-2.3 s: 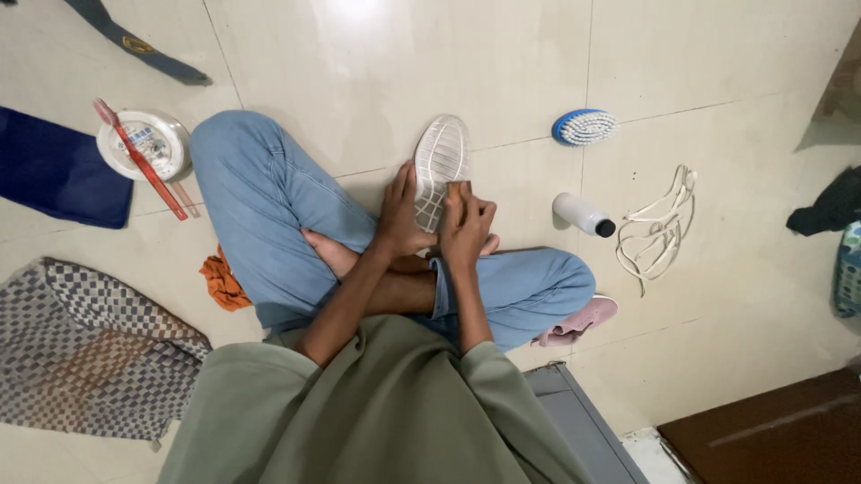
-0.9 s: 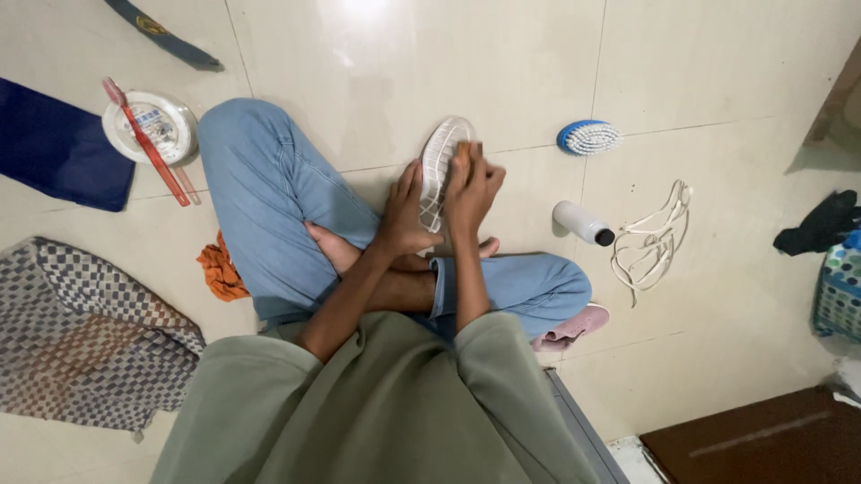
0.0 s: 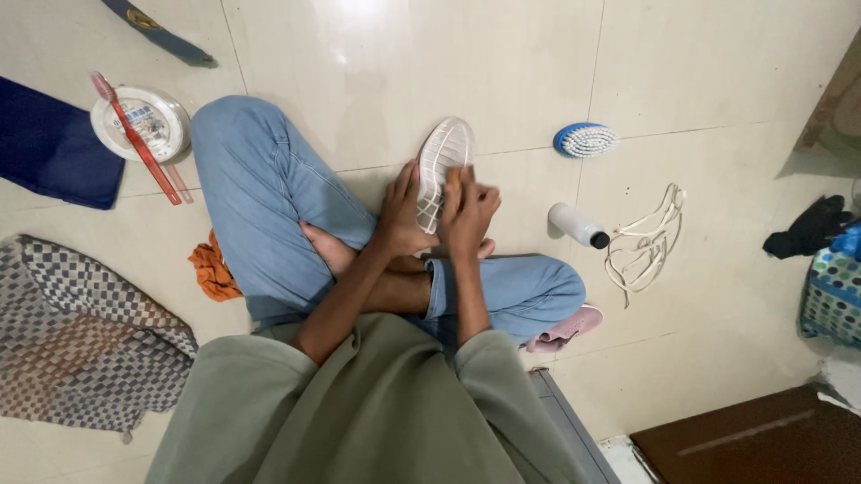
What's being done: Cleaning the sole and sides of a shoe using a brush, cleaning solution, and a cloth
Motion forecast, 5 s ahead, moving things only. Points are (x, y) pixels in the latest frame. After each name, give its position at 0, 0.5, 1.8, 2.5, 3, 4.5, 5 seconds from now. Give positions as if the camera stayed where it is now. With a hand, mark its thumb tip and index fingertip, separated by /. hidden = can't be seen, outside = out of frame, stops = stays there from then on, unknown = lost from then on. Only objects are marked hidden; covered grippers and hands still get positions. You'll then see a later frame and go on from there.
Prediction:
small wooden brush: (459, 184) (455, 139) (474, 187) (473, 173) (470, 155) (471, 171) (482, 207)
left hand: (433, 240)/(419, 162) (437, 244)/(419, 164) (429, 199)/(432, 163) (431, 195)/(432, 165) (426, 200)/(432, 166) stops
right hand: (446, 184)/(462, 169) (443, 149)/(456, 129) (462, 194)/(479, 170) (463, 183)/(477, 163) (460, 165)/(473, 143) (460, 180)/(473, 158) (472, 210)/(486, 190)

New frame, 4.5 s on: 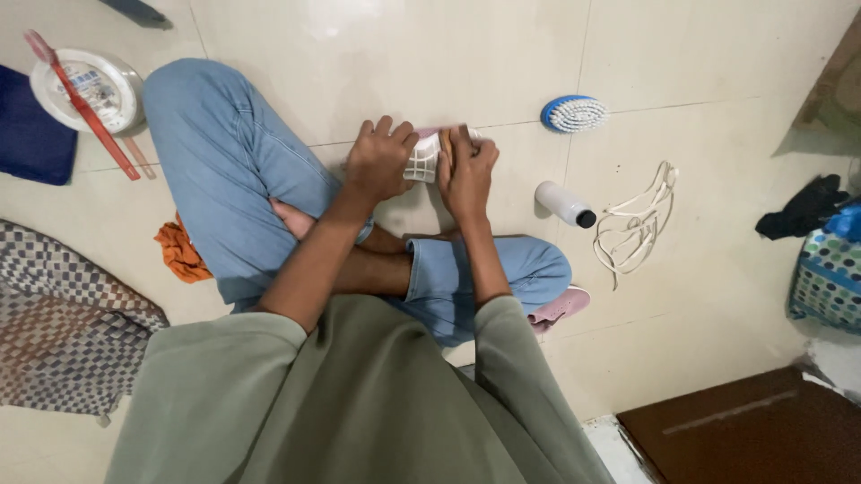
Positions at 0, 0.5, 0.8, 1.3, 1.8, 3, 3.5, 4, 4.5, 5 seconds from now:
small wooden brush: (453, 145) (465, 183) (465, 136) (474, 178) (473, 124) (478, 177) (491, 154) (495, 144) (480, 186) (477, 134)
right hand: (443, 155)/(456, 130) (455, 187)/(469, 165) (453, 147)/(466, 124) (463, 186)/(477, 162) (462, 136)/(477, 113) (470, 183)/(484, 161) (483, 163)/(496, 140) (486, 150)/(499, 129) (472, 191)/(487, 170) (463, 143)/(478, 122)

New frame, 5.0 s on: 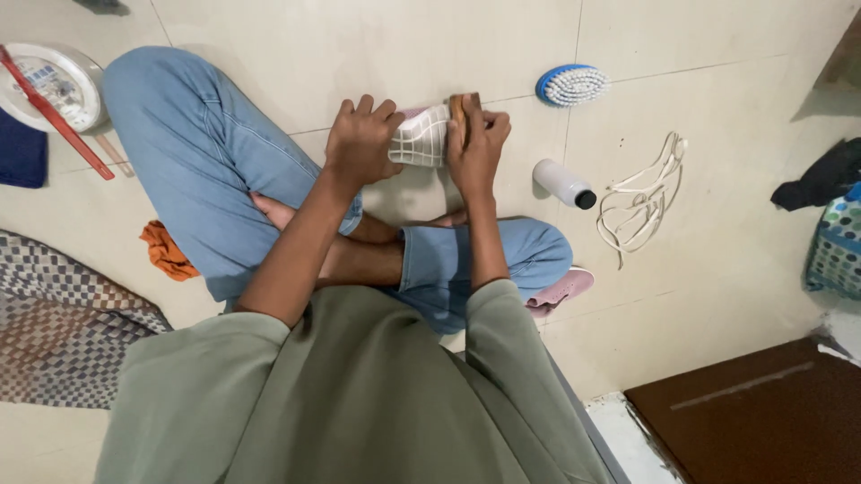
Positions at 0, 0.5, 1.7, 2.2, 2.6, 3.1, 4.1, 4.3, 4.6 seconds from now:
small wooden brush: (463, 114) (452, 151) (455, 163) (449, 116) (453, 172) (442, 123) (444, 177) (437, 159) (435, 134)
right hand: (449, 125)/(463, 101) (441, 160)/(453, 139) (443, 171)/(455, 150) (436, 126)/(449, 104) (441, 177)/(454, 155) (430, 133)/(442, 110) (433, 181)/(445, 159) (427, 165)/(438, 143) (419, 139)/(434, 116)

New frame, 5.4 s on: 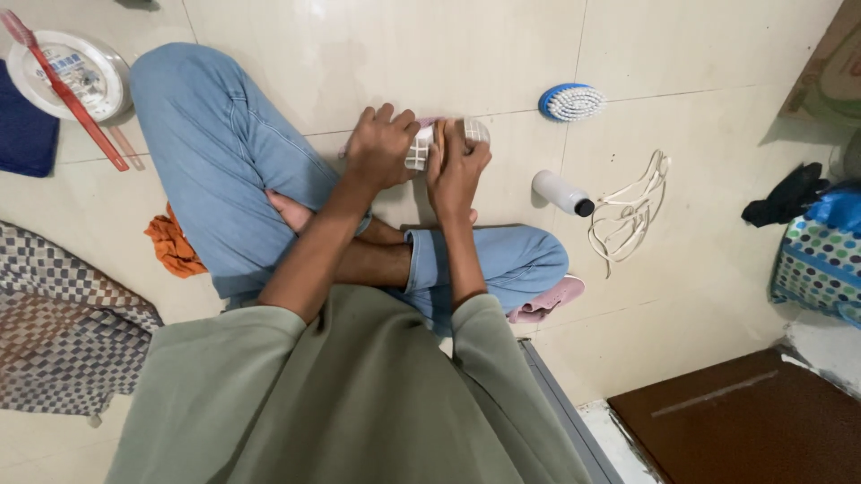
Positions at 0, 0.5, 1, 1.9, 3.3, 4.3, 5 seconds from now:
small wooden brush: (448, 138) (447, 140) (447, 176) (483, 185) (475, 133) (453, 155) (461, 144)
left hand: (409, 165)/(412, 130) (407, 166)/(413, 130) (407, 163)/(414, 129) (417, 177)/(409, 136) (425, 192)/(411, 127) (417, 183)/(405, 128) (431, 190)/(405, 128)
right hand: (432, 145)/(448, 124) (434, 147)/(449, 125) (436, 183)/(449, 161) (480, 179)/(497, 168) (462, 132)/(486, 120) (439, 151)/(464, 140) (447, 142)/(475, 131)

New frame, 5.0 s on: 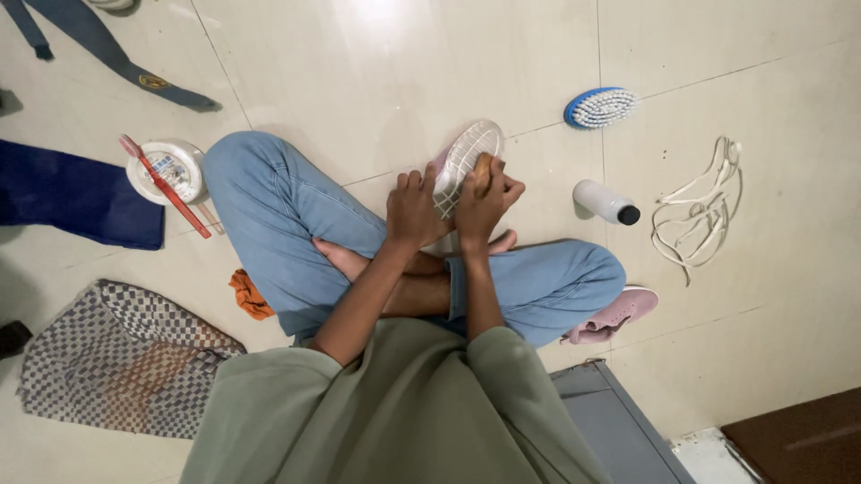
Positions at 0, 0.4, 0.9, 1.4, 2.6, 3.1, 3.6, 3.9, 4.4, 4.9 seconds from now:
small wooden brush: (484, 172) (504, 123) (482, 174) (495, 122) (477, 166) (475, 168) (512, 139) (482, 135) (505, 187) (503, 144)
right hand: (470, 173)/(496, 158) (491, 123)/(514, 109) (469, 176)/(492, 161) (485, 124)/(506, 109) (468, 170)/(482, 146) (466, 178)/(474, 150) (504, 145)/(519, 124) (473, 145)/(491, 122) (494, 188)/(516, 176) (492, 151)/(509, 126)

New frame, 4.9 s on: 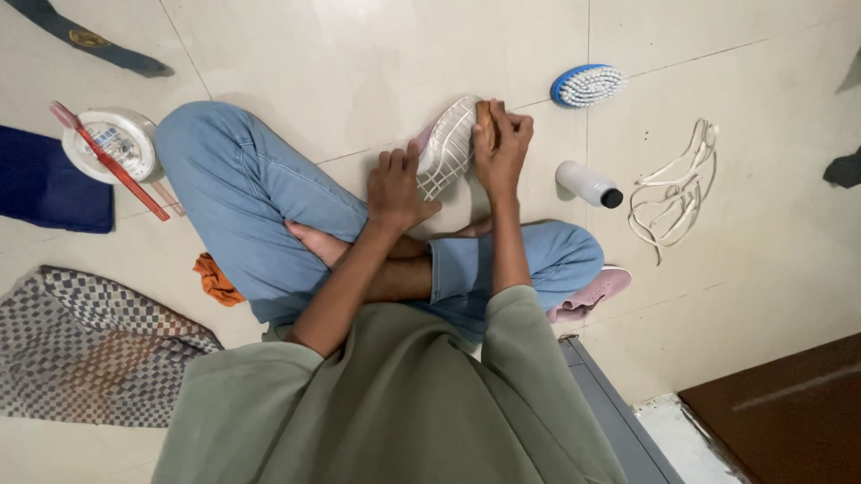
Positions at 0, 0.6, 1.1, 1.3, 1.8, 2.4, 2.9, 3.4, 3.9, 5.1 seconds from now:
small wooden brush: (487, 121) (490, 142) (472, 118) (482, 117) (462, 131) (495, 130) (488, 126) (477, 156) (475, 154) (487, 108)
right hand: (475, 128)/(493, 102) (480, 150)/(497, 122) (464, 130)/(475, 98) (472, 129)/(480, 98) (458, 142)/(466, 111) (487, 134)/(502, 115) (478, 129)/(495, 109) (467, 156)/(486, 139) (464, 154)/(484, 138) (476, 115)/(496, 95)

